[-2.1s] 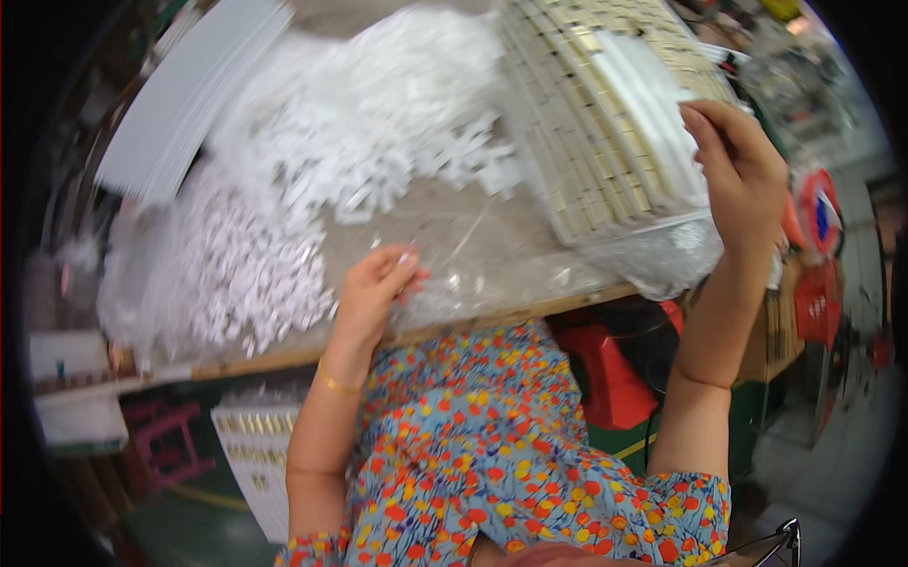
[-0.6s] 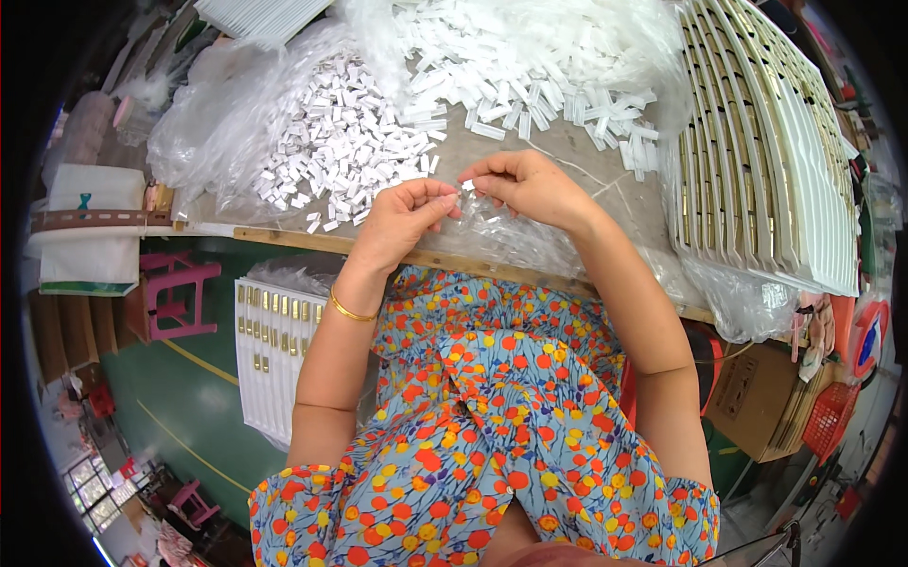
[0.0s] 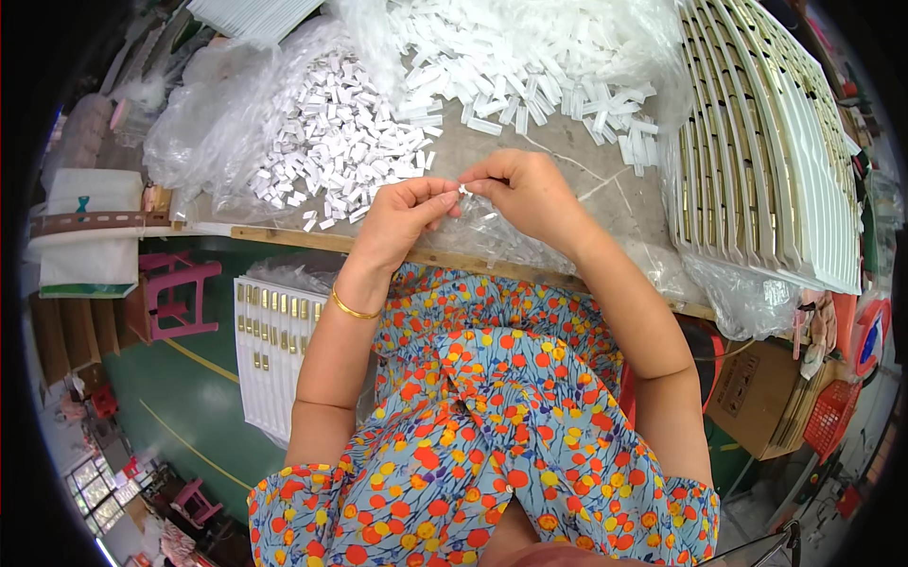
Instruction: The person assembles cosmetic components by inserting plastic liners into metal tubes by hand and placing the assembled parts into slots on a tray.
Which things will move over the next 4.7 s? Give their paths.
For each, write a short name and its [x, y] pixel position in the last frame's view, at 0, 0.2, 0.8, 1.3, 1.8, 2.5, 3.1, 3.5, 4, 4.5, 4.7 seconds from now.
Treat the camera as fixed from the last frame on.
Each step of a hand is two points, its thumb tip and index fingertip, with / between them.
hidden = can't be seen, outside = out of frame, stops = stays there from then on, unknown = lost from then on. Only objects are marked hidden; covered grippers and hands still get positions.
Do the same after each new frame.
gold metal tube: hidden hidden hidden [851, 233] [849, 231] [566, 208] [547, 217] [541, 225] [546, 231] [536, 234] [538, 235]
translucent plastic liner: hidden hidden hidden hidden hidden hidden hidden [484, 224] [491, 235] [500, 234] [501, 233]
small white plastic insert: [463, 189] [465, 192] [462, 177] [460, 166] [485, 181] [528, 209] [521, 216] [520, 224] [526, 231] hidden hidden
left hand: [452, 195]/[459, 191] [456, 200]/[462, 193] [480, 181]/[481, 192] [452, 171]/[453, 178] [456, 180]/[457, 177] [520, 217]/[522, 210] [514, 224]/[514, 216] [515, 230]/[516, 223] [521, 245]/[519, 228] [515, 241]/[514, 236] [517, 245]/[517, 239]
right hand: [474, 184]/[470, 177] [478, 184]/[473, 177] [859, 254]/[857, 241] [853, 236]/[856, 239] [849, 236]/[850, 241] [570, 218]/[567, 201] [555, 221]/[553, 204] [552, 230]/[550, 217] [554, 240]/[553, 227] stops

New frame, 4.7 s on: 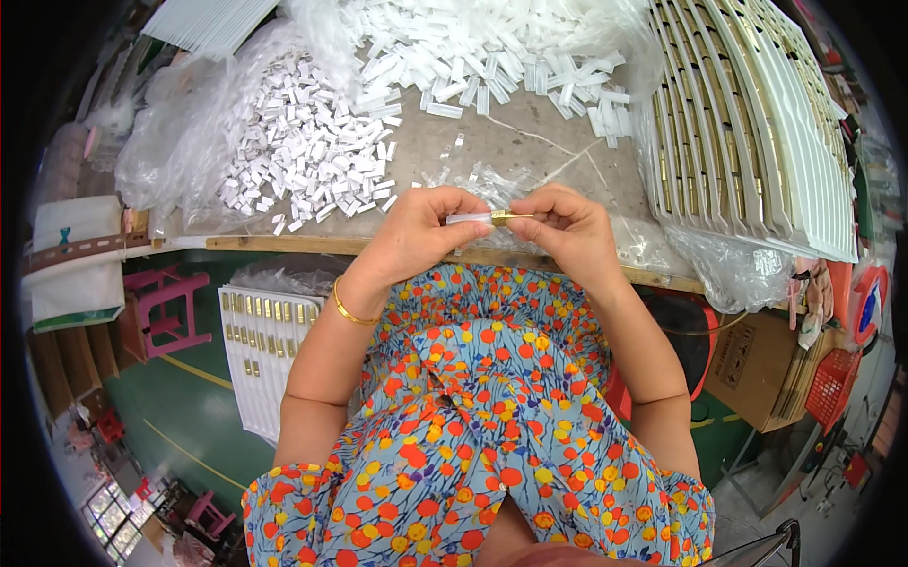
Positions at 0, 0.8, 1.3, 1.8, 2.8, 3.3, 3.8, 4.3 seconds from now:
gold metal tube: [506, 217] [506, 224] [495, 168] [490, 166] [490, 162] [506, 181] stops
translucent plastic liner: [468, 218] [477, 227] [489, 208] [487, 199] [484, 195] [487, 206] stops
left hand: [485, 229]/[485, 223] [498, 238]/[498, 231] [476, 193]/[497, 199] [483, 201]/[490, 191] [479, 202]/[493, 194] [481, 212]/[491, 196] stops
right hand: [516, 223]/[515, 210] [514, 225]/[514, 217] [524, 190]/[520, 164] [506, 222]/[504, 212] [499, 221]/[499, 216] [494, 230]/[494, 223] stops

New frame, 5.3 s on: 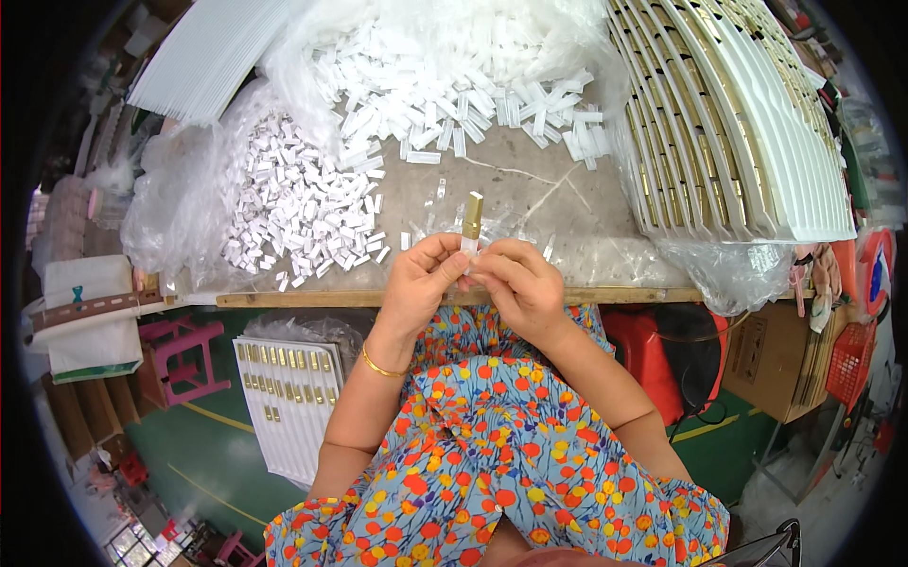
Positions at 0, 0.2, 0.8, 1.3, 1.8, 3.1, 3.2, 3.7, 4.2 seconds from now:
gold metal tube: [472, 217] [470, 217] [486, 231] [487, 229] [369, 230] [266, 415] [261, 406] stops
translucent plastic liner: [468, 248] [466, 248] [473, 255] [473, 254] [384, 262] hidden hidden hidden hidden
translucent plastic liner: hidden hidden hidden hidden hidden hidden hidden [455, 140] [420, 191]
left hand: [465, 254]/[476, 245] [459, 251]/[470, 244] [468, 265]/[477, 248] [465, 259]/[477, 248] [382, 263]/[387, 255] [271, 421]/[263, 422] [257, 405]/[248, 409] [286, 260]/[258, 239] [413, 201]/[412, 175]
right hand: [483, 274]/[484, 267] [482, 275]/[483, 267] [481, 285]/[482, 277] [480, 286]/[479, 277] [508, 261]/[505, 253] [455, 248]/[451, 243] [441, 218]/[438, 214] [461, 136]/[458, 132] [439, 183]/[442, 176]

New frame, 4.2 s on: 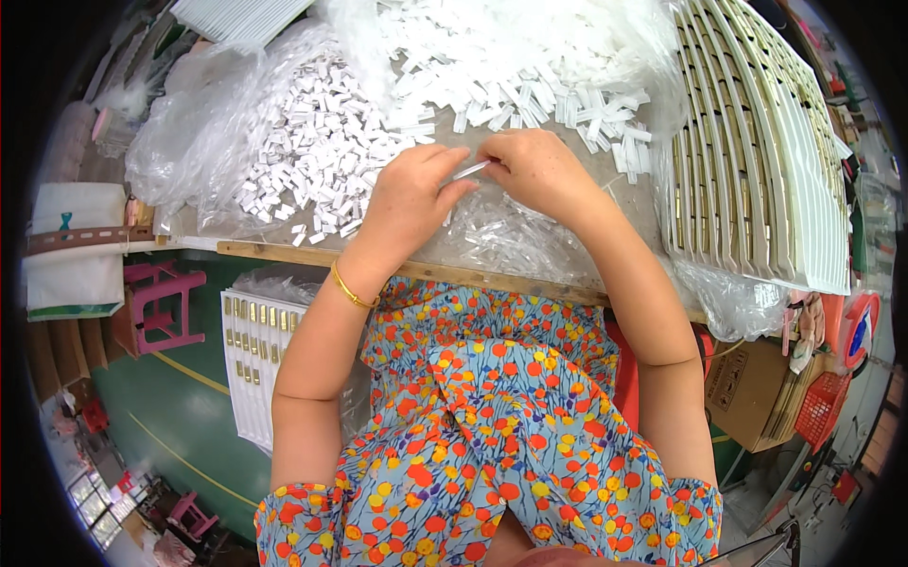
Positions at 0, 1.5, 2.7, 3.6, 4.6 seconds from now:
translucent plastic liner: [470, 170] [485, 199] [515, 226] [514, 219] [519, 213]
left hand: [462, 178]/[468, 152] [483, 197]/[487, 188] [525, 239]/[528, 221] [515, 224]/[520, 205] [510, 226]/[516, 203]
right hand: [489, 166]/[492, 160] [523, 201]/[515, 190] [536, 235]/[535, 216] [526, 236]/[532, 216] [532, 223]/[538, 214]

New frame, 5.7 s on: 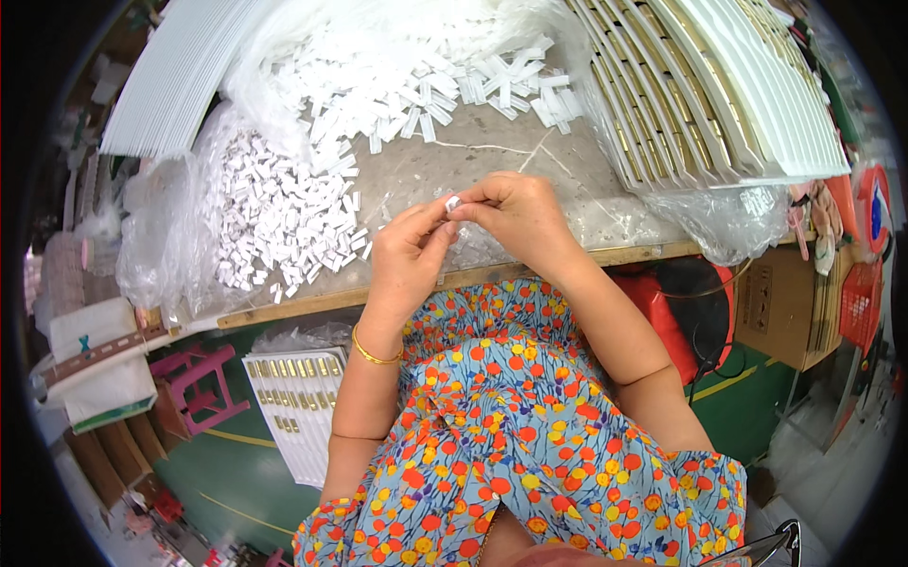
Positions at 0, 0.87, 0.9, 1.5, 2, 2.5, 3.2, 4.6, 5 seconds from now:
translucent plastic liner: [453, 206] [443, 209] [443, 209] [436, 195] [431, 200] [428, 204] [372, 230] [443, 184] [435, 178]
translucent plastic liner: hidden hidden hidden hidden hidden hidden [521, 101] [466, 163] [451, 178]
left hand: [448, 227]/[451, 199] [441, 225]/[442, 197] [441, 225]/[443, 196] [437, 202]/[446, 185] [415, 188]/[424, 180] [416, 197]/[421, 185] [365, 229]/[367, 214] [435, 181]/[444, 163] [442, 190]/[435, 164]
right hand: [462, 209]/[466, 200] [460, 207]/[462, 206] [461, 207]/[461, 205] [459, 219]/[442, 191] [449, 213]/[447, 208] [452, 217]/[448, 208] [525, 99]/[524, 96] [481, 166]/[470, 148] [462, 193]/[459, 168]

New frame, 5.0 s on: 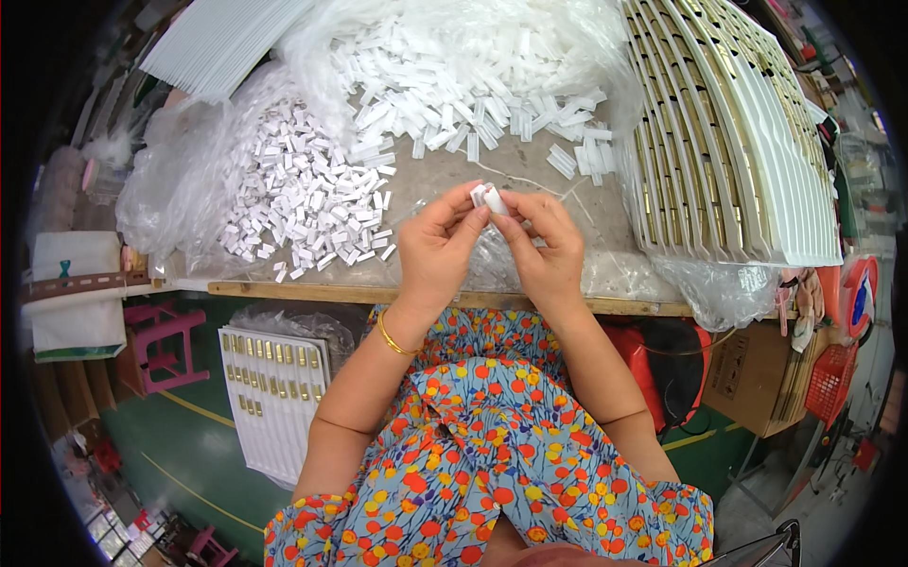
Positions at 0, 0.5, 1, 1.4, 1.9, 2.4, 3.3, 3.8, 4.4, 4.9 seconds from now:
translucent plastic liner: [478, 197] [477, 197] [486, 198] [474, 204] [485, 217] [483, 227] [479, 227] [480, 228] [372, 248] [360, 232]
left hand: [483, 211]/[481, 184] [479, 212]/[478, 185] [484, 219]/[485, 191] [471, 199]/[475, 183] [477, 223]/[478, 199] [476, 229]/[471, 213] [468, 229]/[468, 217] [463, 224]/[466, 217] [391, 250]/[389, 232] [368, 230]/[369, 217]
right hand: [502, 218]/[505, 194] [496, 221]/[497, 197] [501, 220]/[503, 196] [502, 222]/[502, 213] [496, 236]/[495, 235] [494, 242]/[487, 238] [490, 242]/[489, 224] [495, 241]/[493, 235] [440, 238]/[437, 231] [405, 243]/[399, 239]

